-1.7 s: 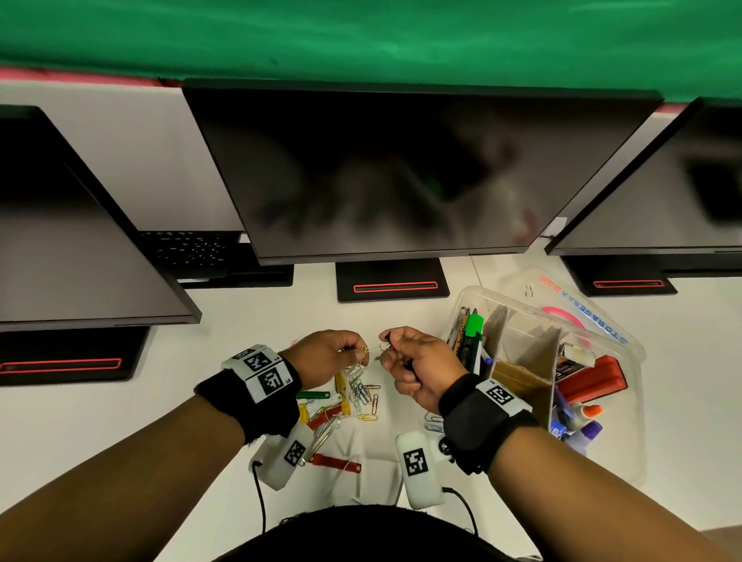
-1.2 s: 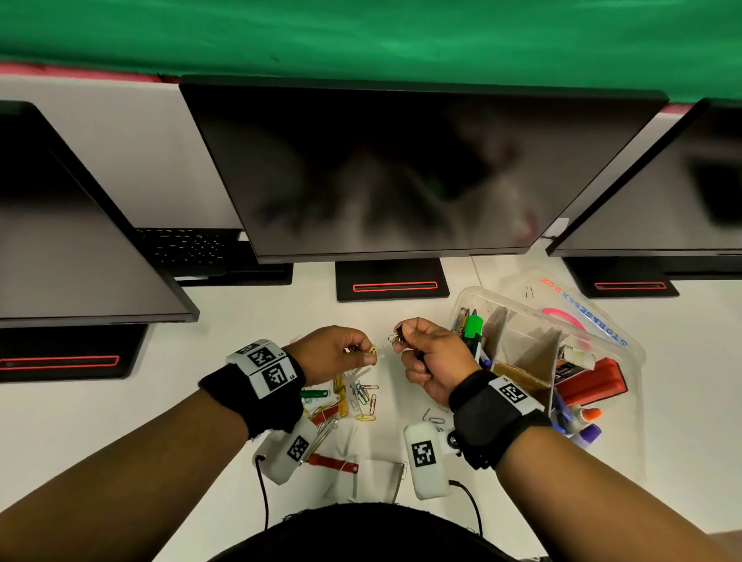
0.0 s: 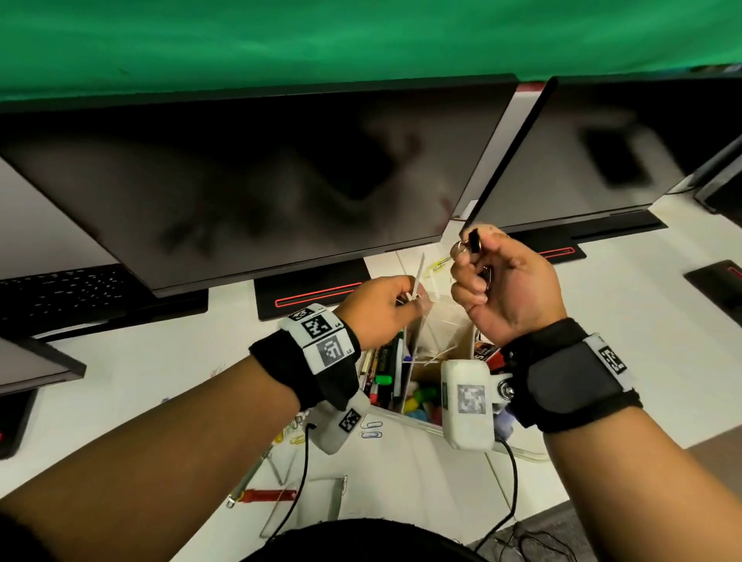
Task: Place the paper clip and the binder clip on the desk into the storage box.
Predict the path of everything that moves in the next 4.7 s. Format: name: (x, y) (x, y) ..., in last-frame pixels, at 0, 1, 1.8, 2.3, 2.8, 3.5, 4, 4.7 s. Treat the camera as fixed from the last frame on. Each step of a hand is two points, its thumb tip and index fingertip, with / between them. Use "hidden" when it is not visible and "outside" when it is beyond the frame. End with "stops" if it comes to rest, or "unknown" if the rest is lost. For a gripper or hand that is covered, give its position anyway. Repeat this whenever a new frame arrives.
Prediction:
bunch of coloured paper clips: (290, 416) (290, 416) (290, 416) (236, 392) (222, 385) stops
bunch of silver fastener strips: hidden hidden (269, 376) (269, 376) (268, 373) (256, 362) (263, 368) (269, 357)
yellow fastener strip: (266, 422) (266, 422) (266, 422) (259, 394) (262, 401) (266, 410) stops
left hand: (429, 298)/(429, 301) (390, 311)/(411, 301) (201, 460)/(184, 397) (221, 418)/(231, 396) (245, 380)/(229, 367) (235, 375)/(234, 371) (243, 368)/(237, 352) (239, 365)/(251, 369)
right hand: (472, 236)/(471, 243) (444, 314)/(435, 311) (332, 538)/(275, 514) (301, 466)/(292, 457) (284, 400)/(282, 402) (275, 366)/(277, 368) (270, 369)/(267, 377) (269, 360)/(265, 346)

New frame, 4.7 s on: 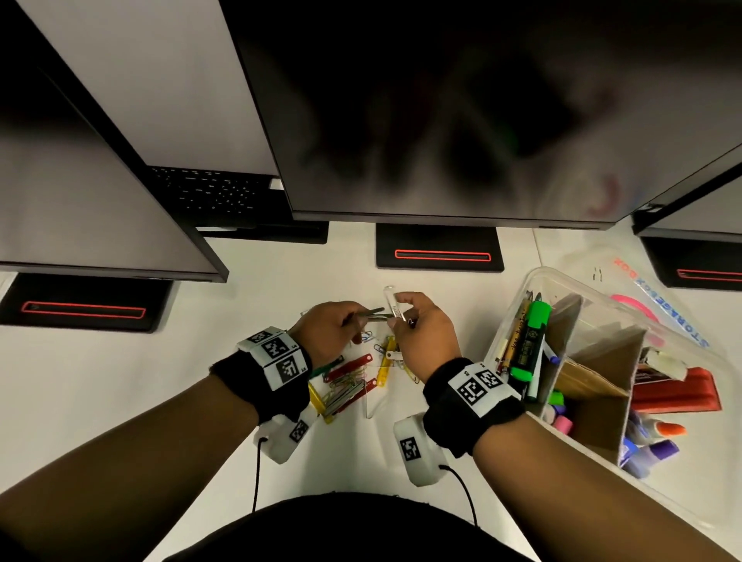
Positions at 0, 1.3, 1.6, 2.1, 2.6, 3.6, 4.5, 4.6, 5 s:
bunch of silver fastener strips: (388, 309) (602, 322) (583, 354) stops
left hand: (364, 312)/(372, 318) (604, 307)/(592, 312) (617, 345)/(601, 303) (509, 289)/(530, 286) (330, 356)/(334, 345) (362, 358)/(382, 329) (343, 367)/(352, 369) (344, 364)/(353, 367) (368, 334)/(378, 337)
right hand: (394, 315)/(391, 299) (619, 361)/(619, 325) (619, 363)/(621, 329) (560, 341)/(546, 327) (411, 370)/(389, 347) (392, 364)/(383, 366) (352, 358)/(355, 347) (354, 358)/(355, 352) (388, 348)/(375, 356)

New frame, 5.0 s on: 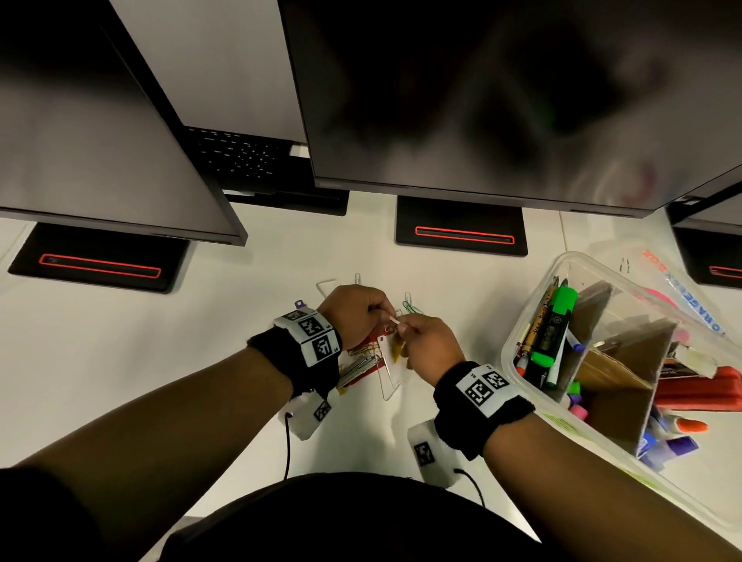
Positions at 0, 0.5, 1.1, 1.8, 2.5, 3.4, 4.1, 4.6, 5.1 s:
yellow fastener strip: (398, 349) (398, 349) (404, 343) (411, 337) (431, 300) (680, 324) hidden hidden hidden
silver fastener prong: hidden hidden hidden (390, 314) (404, 294) (527, 276) (634, 339) hidden hidden
left hand: (386, 309)/(395, 313) (400, 349)/(407, 335) (366, 331)/(363, 303) (378, 315)/(372, 302) (393, 293)/(398, 294) (517, 295)/(527, 294) (609, 317)/(620, 310) (396, 281)/(403, 278) (336, 343)/(324, 330)
right hand: (404, 325)/(390, 332) (424, 328)/(423, 292) (407, 347)/(395, 339) (428, 339)/(418, 342) (437, 296)/(431, 301) (682, 321)/(679, 316) (705, 313)/(672, 298) (483, 274)/(482, 279) (383, 344)/(398, 337)

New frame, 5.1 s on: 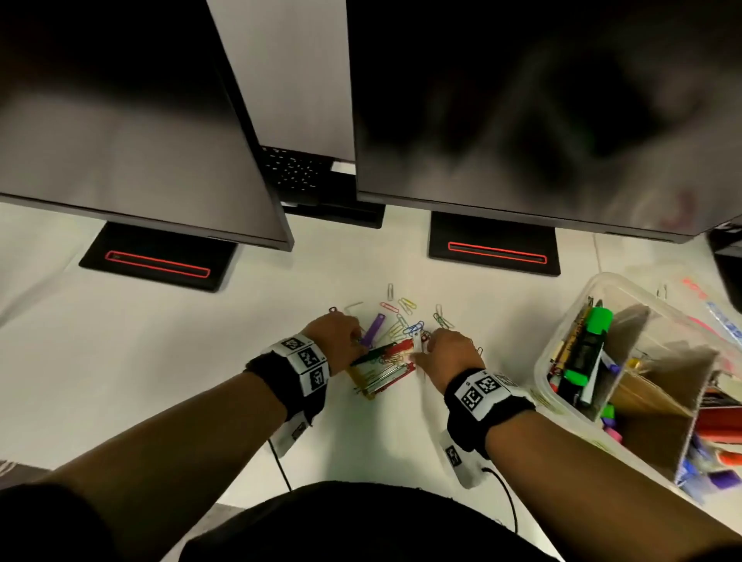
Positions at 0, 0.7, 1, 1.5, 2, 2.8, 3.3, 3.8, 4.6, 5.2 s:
bunch of red and white fastener strips: (392, 360) (392, 363) (401, 357) (390, 377) (400, 374) (420, 332) (410, 333) (398, 294) (399, 315) (419, 323)
bunch of yellow and purple fastener strips: (361, 381) (361, 381) (361, 381) (361, 381) (358, 376) (351, 369) (333, 298) (334, 294) (345, 299) (338, 318)
left hand: (368, 349)/(357, 337) (363, 329)/(367, 316) (366, 348)/(364, 337) (360, 342)/(358, 339) (341, 362)/(348, 361) (348, 365)/(348, 360) (331, 308)/(327, 317) (343, 316)/(322, 303) (339, 315)/(335, 310) (331, 326)/(322, 323)
right hand: (413, 353)/(428, 347) (406, 350)/(394, 332) (409, 344)/(408, 344) (393, 381)/(387, 363) (412, 376)/(402, 361) (422, 337)/(418, 347) (409, 325)/(396, 323) (372, 298)/(398, 314) (402, 322)/(405, 323) (415, 324)/(417, 337)

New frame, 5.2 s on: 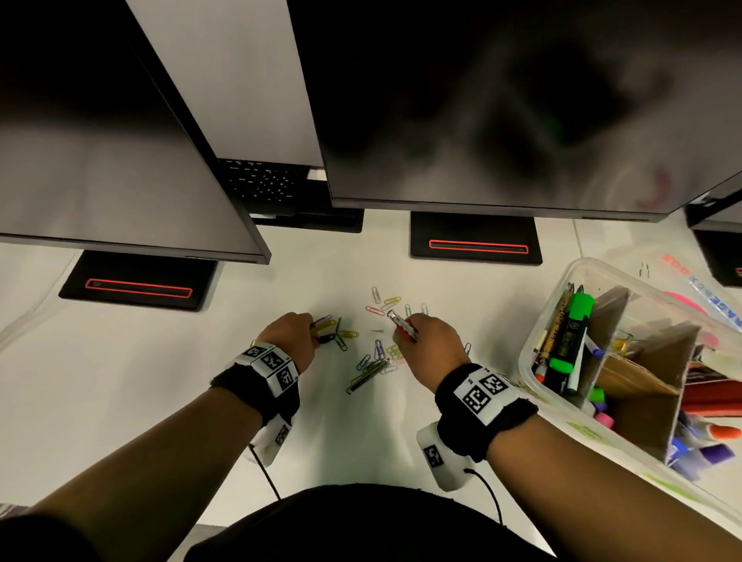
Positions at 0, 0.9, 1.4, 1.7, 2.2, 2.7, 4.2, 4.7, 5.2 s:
bunch of coloured paper clips: (383, 343) (383, 343) (383, 343) (383, 343) (383, 343) (383, 343) (422, 342) (414, 339) (414, 339)
bunch of red and white fastener strips: (403, 324) (693, 312) hidden hidden hidden hidden hidden hidden hidden
bunch of yellow and purple fastener strips: (323, 326) (667, 283) hidden hidden hidden hidden hidden hidden hidden
left hand: (318, 334)/(309, 332) (674, 298)/(686, 304) (610, 314)/(622, 302) (488, 271)/(501, 266) (361, 383)/(352, 359) (339, 371)/(336, 357) (402, 335)/(389, 294) (382, 363)/(365, 302) (376, 379)/(362, 308)
right hand: (400, 325)/(403, 338) (705, 332)/(703, 337) (678, 338)/(669, 331) (600, 301)/(589, 295) (412, 368)/(394, 356) (393, 371)/(392, 370) (658, 304)/(659, 308) (456, 358)/(455, 342) (426, 418)/(459, 370)

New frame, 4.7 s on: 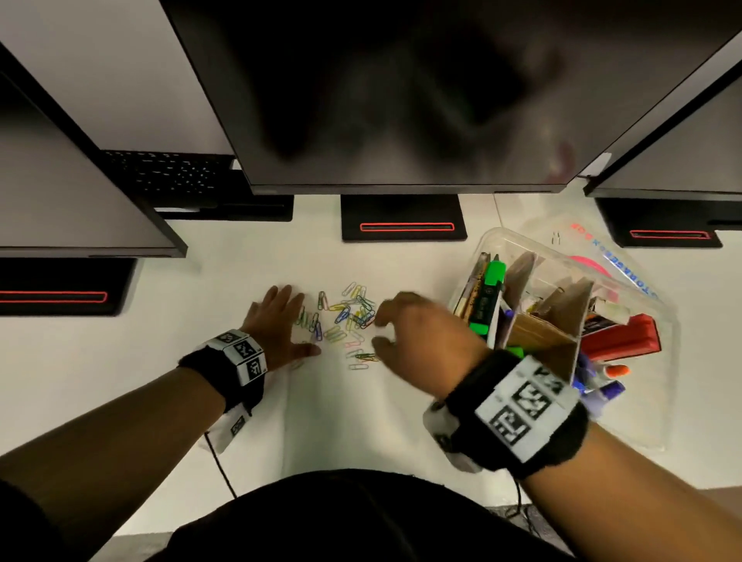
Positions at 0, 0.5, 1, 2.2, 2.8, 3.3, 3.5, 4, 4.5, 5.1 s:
bunch of coloured paper clips: (348, 319) (348, 319) (341, 318) (343, 312) (403, 266) (559, 279) (536, 304) stops
small bunch of coloured paper clips: hidden hidden hidden hidden (348, 326) (348, 326) (348, 326) (348, 326) (348, 326) (333, 321)
left hand: (320, 348)/(299, 290) (314, 364)/(296, 296) (319, 349)/(297, 293) (335, 312)/(337, 307) (402, 268)/(406, 263) (558, 283)/(568, 270) (524, 279)/(549, 270) (344, 298)/(351, 282) (308, 355)/(296, 321) (304, 298)/(314, 282)
right hand: (376, 330)/(377, 316) (364, 395)/(394, 345) (349, 367)/(375, 297) (349, 315)/(345, 311) (410, 269)/(402, 262) (568, 287)/(566, 278) (570, 301)/(562, 279) (387, 303)/(386, 292) (366, 354)/(394, 311) (345, 308)/(342, 266)

